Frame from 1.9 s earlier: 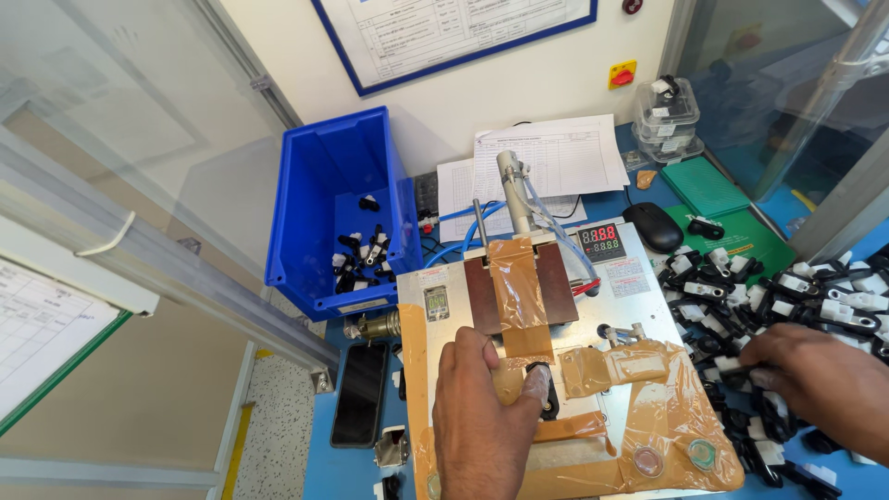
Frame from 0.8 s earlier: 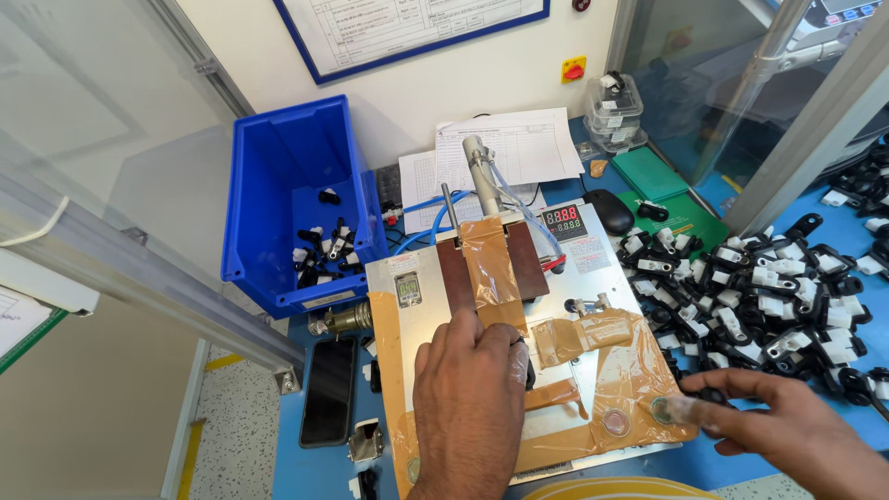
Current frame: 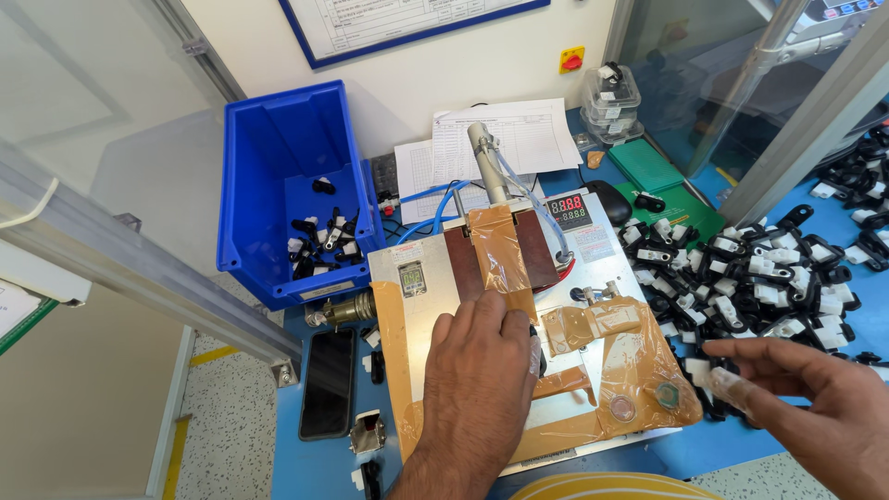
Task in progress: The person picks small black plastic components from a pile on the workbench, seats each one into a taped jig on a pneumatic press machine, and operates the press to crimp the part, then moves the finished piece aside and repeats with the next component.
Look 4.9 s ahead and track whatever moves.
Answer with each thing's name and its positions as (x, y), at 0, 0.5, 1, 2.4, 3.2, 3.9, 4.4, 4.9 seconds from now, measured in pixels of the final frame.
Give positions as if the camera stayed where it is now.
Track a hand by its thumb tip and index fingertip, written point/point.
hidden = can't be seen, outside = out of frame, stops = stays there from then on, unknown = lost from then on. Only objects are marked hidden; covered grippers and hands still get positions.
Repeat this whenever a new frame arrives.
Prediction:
black plastic component with white connector: (538, 354) (499, 270) (377, 377) hidden hidden hidden hidden hidden
black plastic component with white connector: (714, 378) (604, 372) (520, 353) (541, 346) stops
left hand: (533, 353)/(519, 337) (475, 269)/(468, 252) (369, 359)/(353, 343) (534, 342)/(515, 322) (550, 331)/(510, 341) (537, 330)/(500, 338) (535, 335)/(500, 347) (537, 334)/(504, 337)
right hand: (725, 388)/(722, 358) (618, 371)/(629, 354) (517, 347)/(531, 329) (680, 395)/(722, 412) (704, 374)/(725, 391) (720, 383)/(746, 369) (740, 386)/(689, 361) (715, 375)/(712, 349)

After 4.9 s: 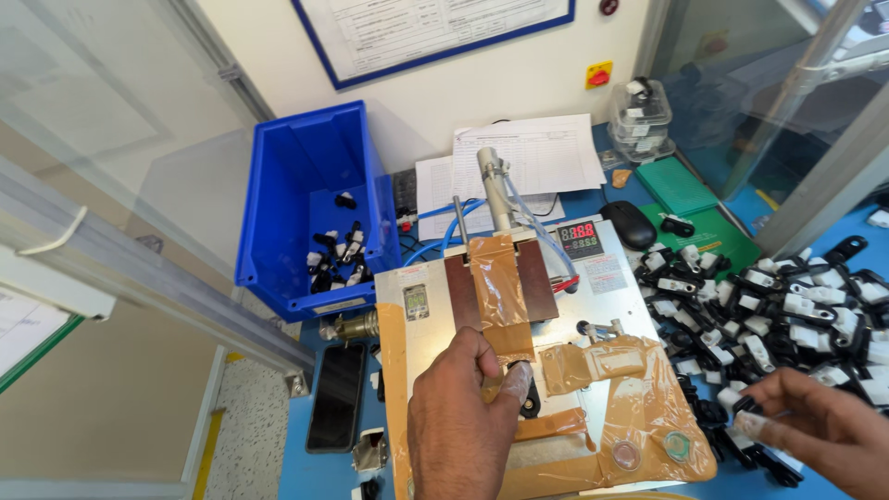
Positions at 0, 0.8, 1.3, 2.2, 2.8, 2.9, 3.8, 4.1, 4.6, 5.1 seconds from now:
black plastic component with white connector: (526, 392) (526, 392) (529, 392) (347, 391) hidden hidden hidden hidden hidden hidden
black plastic component with white connector: (739, 404) (740, 428) (745, 496) (525, 390) stops
left hand: (525, 374)/(489, 375) (526, 391)/(511, 371) (522, 393)/(511, 381) (351, 377)/(340, 364) (284, 209)/(267, 197) (321, 272)/(312, 256) (526, 379)/(492, 369) (519, 380)/(479, 375) (522, 380)/(477, 395) (526, 373)/(482, 390)
right hand: (742, 421)/(740, 391) (689, 439)/(724, 427) (746, 476)/(743, 453) (510, 384)/(526, 364) (656, 428)/(695, 416) (691, 447)/(727, 437) (707, 442)/(737, 449) (700, 439)/(734, 446) (691, 445)/(726, 447) (688, 449)/(724, 447)

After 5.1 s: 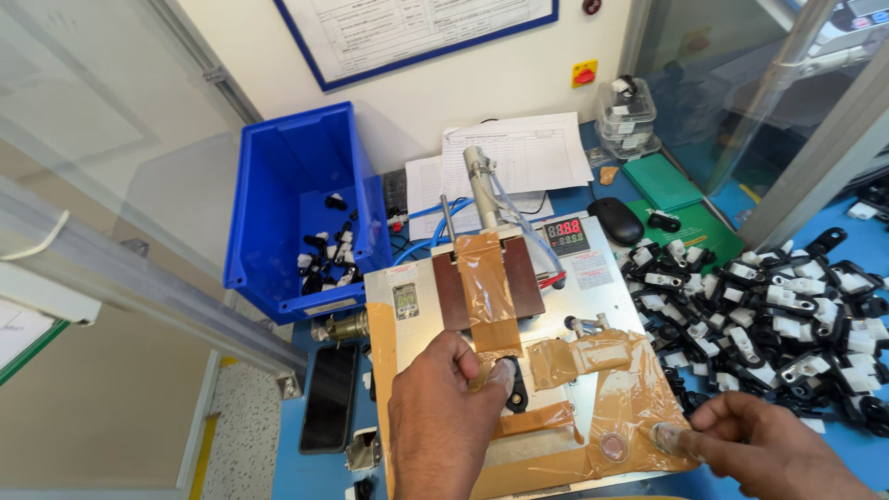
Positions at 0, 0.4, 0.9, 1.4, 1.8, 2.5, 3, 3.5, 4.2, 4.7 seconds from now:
left hand: (511, 367)/(467, 385) (464, 422)/(425, 444) (418, 487)/(383, 497) (430, 480)/(389, 487) (410, 455)/(371, 459) (464, 421)/(423, 418) (510, 370)/(464, 364) (511, 369)/(470, 372) (467, 428)/(430, 441) (422, 488)/(391, 497)
right hand: (674, 440)/(709, 437) (636, 450)/(708, 432) (646, 449)/(718, 424) (701, 438)/(725, 427) (688, 434)/(710, 437) (688, 432)/(714, 447) (686, 432)/(714, 437) (675, 430)/(709, 439) (643, 445)/(709, 425) (626, 415)/(697, 361)

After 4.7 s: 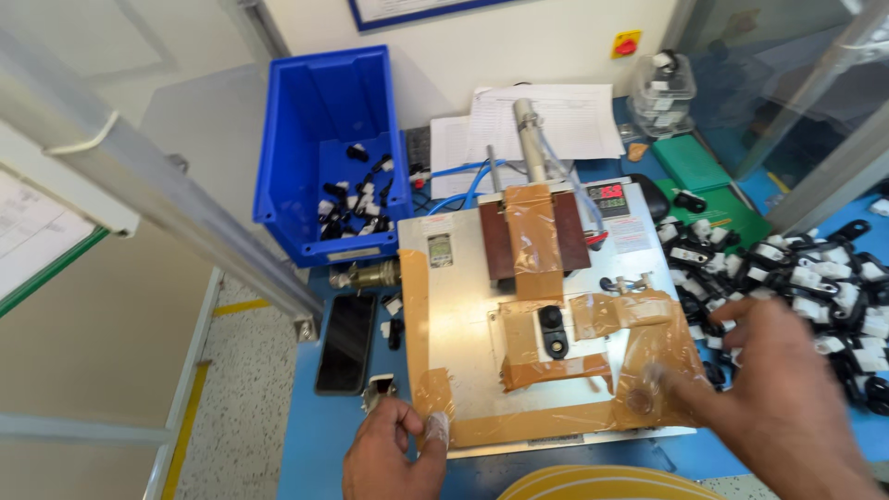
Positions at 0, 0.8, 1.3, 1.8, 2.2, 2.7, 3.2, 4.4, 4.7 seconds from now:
black plastic component with white connector: (553, 332) (555, 336) (688, 484) outside (647, 400) (557, 334) stops
left hand: (440, 431)/(411, 437) (445, 441)/(414, 447) (439, 417)/(403, 434) (444, 421)/(416, 433) (450, 432)/(419, 436) (455, 428)/(420, 436) (451, 419)/(409, 426) (422, 377)/(396, 387) (446, 371)/(414, 351)
right hand: (649, 375)/(723, 329) (559, 329)/(566, 310) (689, 487)/(672, 409) outside/(666, 401) (654, 411)/(659, 372) (556, 325)/(565, 310) (551, 328)/(565, 319) (733, 415)/(738, 417) (730, 406)/(738, 427)

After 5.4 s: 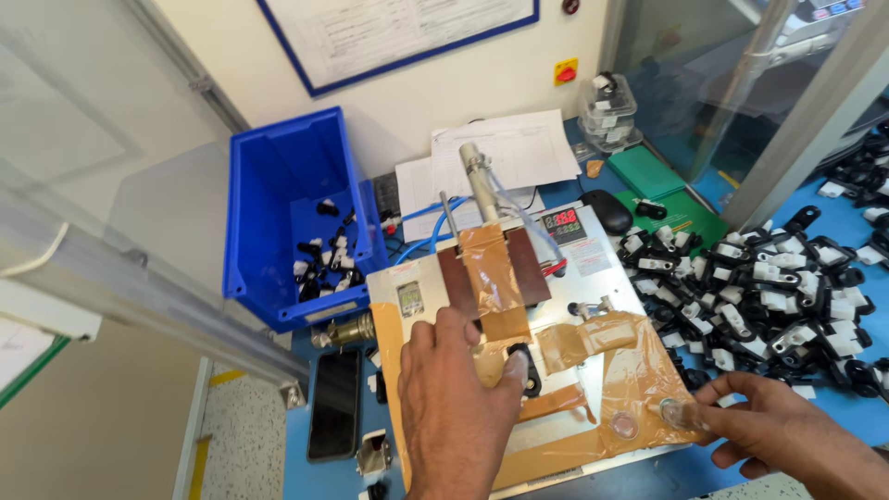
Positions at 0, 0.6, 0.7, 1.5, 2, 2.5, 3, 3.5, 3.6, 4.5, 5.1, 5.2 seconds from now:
black plastic component with white connector: (525, 369) (525, 369) (525, 369) (525, 369) (525, 369) (525, 369) (525, 369) (525, 369) (525, 369) (527, 365) (523, 349) (462, 330)
black plastic component with white connector: hidden hidden hidden hidden (714, 303) (700, 296) (732, 349) (759, 412) (736, 405) (673, 483) (601, 401) (553, 377)
left hand: (520, 361)/(471, 333) (521, 359)/(461, 337) (520, 359)/(458, 336) (517, 361)/(463, 336) (516, 364)/(465, 340) (517, 362)/(468, 337) (521, 365)/(481, 338) (508, 415)/(480, 395) (500, 411)/(472, 394) (526, 376)/(507, 357) (510, 354)/(494, 336) (448, 345)/(431, 326)
right hand: (689, 405)/(712, 411) (687, 410)/(706, 414) (695, 403)/(711, 409) (752, 288)/(775, 245) (709, 320)/(717, 272) (730, 298)/(713, 282) (752, 339)/(735, 337) (742, 425)/(755, 399) (733, 406)/(741, 393) (686, 478)/(675, 452) (605, 404)/(623, 384) (558, 377)/(575, 358)

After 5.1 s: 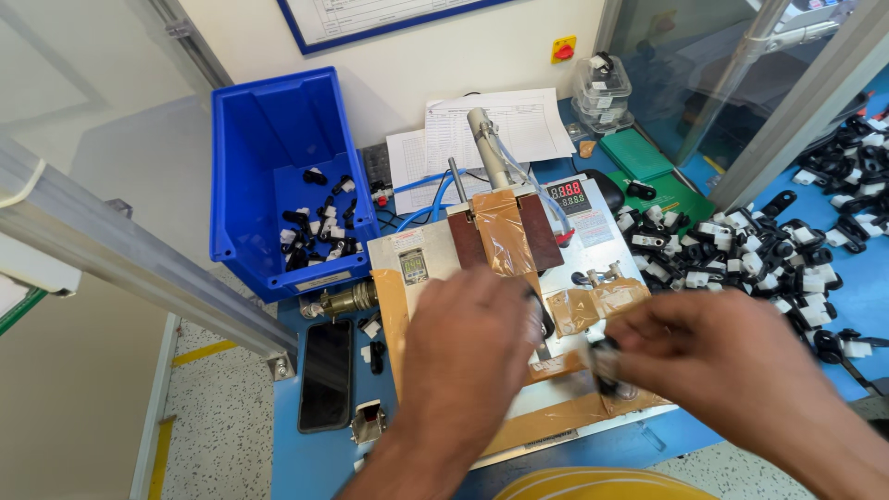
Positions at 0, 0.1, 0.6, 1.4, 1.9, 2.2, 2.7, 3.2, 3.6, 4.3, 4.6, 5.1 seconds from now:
black plastic component with white connector: (539, 312) (485, 290) (374, 295) hidden hidden hidden hidden hidden hidden hidden hidden hidden
black plastic component with white connector: (606, 365) (561, 342) (538, 332) stops
black plastic component with white connector: hidden hidden hidden hidden hidden hidden hidden hidden hidden (660, 328) (697, 341) (704, 332)
left hand: (529, 316)/(513, 298) (474, 303)/(455, 286) (362, 284)/(352, 282) (459, 367)/(431, 330) (501, 344)/(477, 306) (528, 351)/(503, 313) (549, 340)/(511, 316) (548, 320)/(501, 308) (537, 320)/(490, 316) (530, 318)/(482, 308) (528, 319)/(483, 309) (542, 324)/(499, 305)
right hand: (611, 367)/(626, 350) (567, 342)/(581, 325) (535, 327)/(543, 307) (695, 376)/(709, 393) (679, 374)/(700, 389) (675, 378)/(703, 387) (675, 385)/(699, 394) (732, 368)/(743, 371) (703, 369)/(711, 358) (673, 343)/(669, 331) (717, 340)/(695, 332) (730, 327)/(699, 327)

